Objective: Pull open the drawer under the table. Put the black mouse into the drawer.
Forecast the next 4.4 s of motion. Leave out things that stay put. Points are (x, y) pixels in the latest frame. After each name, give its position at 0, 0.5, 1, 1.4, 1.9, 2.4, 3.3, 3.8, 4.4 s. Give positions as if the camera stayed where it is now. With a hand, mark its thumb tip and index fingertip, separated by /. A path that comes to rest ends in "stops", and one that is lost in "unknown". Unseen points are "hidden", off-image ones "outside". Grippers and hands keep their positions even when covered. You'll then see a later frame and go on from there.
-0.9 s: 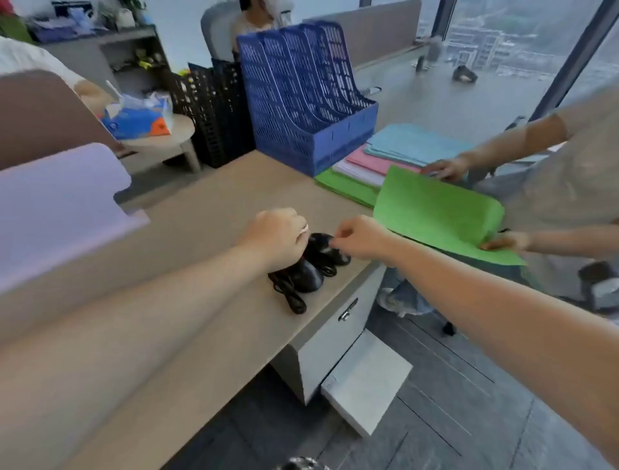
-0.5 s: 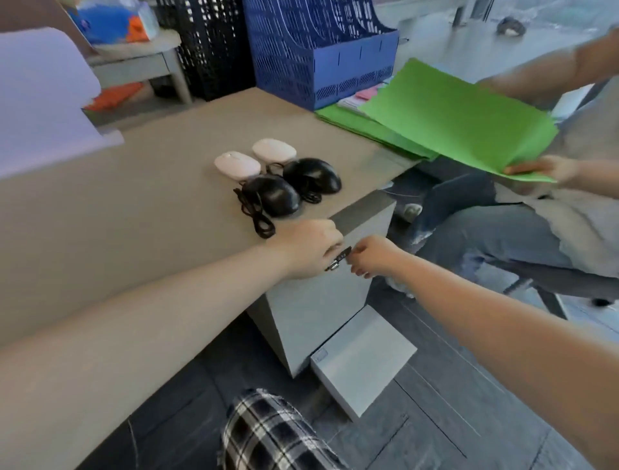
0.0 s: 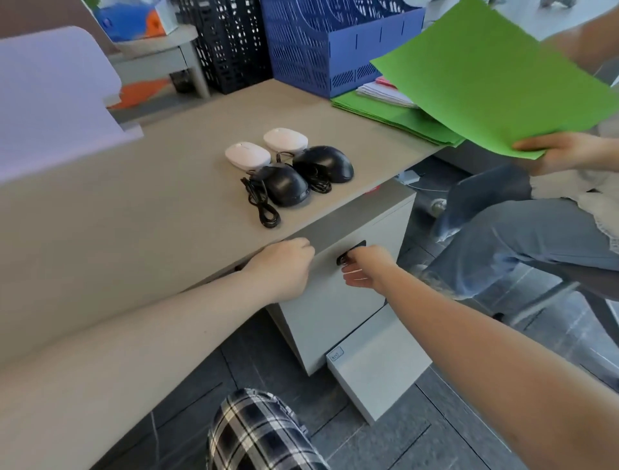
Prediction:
light wooden drawer: (339, 274) (345, 278) (361, 288) (395, 324) (405, 336) (406, 328) stops
black wired mouse: (282, 185) (282, 185) (282, 185) (282, 185) (282, 185) (283, 186) (317, 188) (385, 266) (356, 275)
black wired mouse: (326, 164) (326, 164) (326, 164) (326, 164) (326, 164) (326, 164) (365, 157) (410, 241) (376, 257)
left hand: (303, 264)/(303, 267) (300, 272)/(294, 272) (312, 268)/(307, 270) (302, 265)/(300, 249) (309, 260)/(303, 242) (281, 190)/(251, 170) (339, 207)/(311, 165) (406, 288)/(381, 241) (372, 291)/(352, 256)
right hand: (352, 259)/(346, 265) (361, 270)/(357, 269) (388, 267)/(384, 276) (448, 309)/(462, 328) (466, 322)/(476, 340) (346, 167)/(341, 156) (359, 171)/(375, 138) (403, 255)/(414, 224) (371, 269)/(383, 245)

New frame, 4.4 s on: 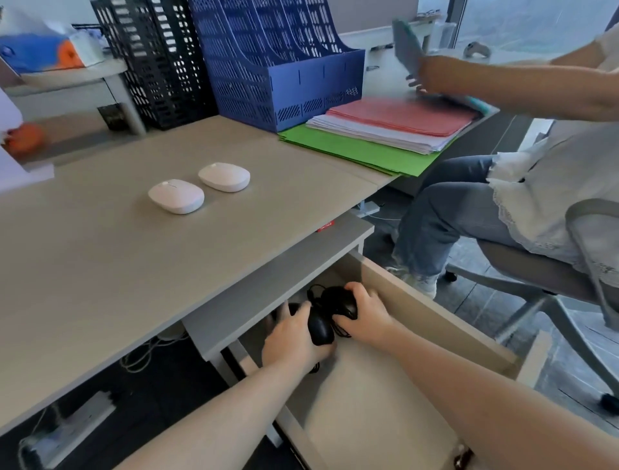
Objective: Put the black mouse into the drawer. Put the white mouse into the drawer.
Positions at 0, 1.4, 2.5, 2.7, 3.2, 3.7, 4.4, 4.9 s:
light wooden drawer: (387, 388) (387, 388) (387, 388) (387, 388) (387, 388) (387, 388) (387, 388) (419, 448)
black wired mouse: (317, 327) (309, 340) stops
black wired mouse: (339, 302) (345, 314) stops
white wireless mouse: (176, 196) (176, 196) (290, 254) (366, 303) (366, 390) (370, 393) (372, 382) (362, 422)
white wireless mouse: (224, 176) (224, 176) (317, 202) (383, 258) (378, 336) (369, 358) (385, 361) (396, 397)
left hand: (336, 346)/(310, 303) (248, 190)/(236, 198) (318, 268)/(276, 222) (392, 313)/(344, 258) (387, 408)/(347, 356) (400, 421)/(352, 361) (396, 401)/(349, 345) (336, 347)/(316, 337)
right hand: (334, 317)/(346, 287) (271, 192)/(280, 186) (308, 215)/(320, 174) (371, 265)/(381, 218) (374, 347)/(375, 303) (374, 389)/(367, 325) (389, 375)/(383, 327) (508, 398)/(493, 380)

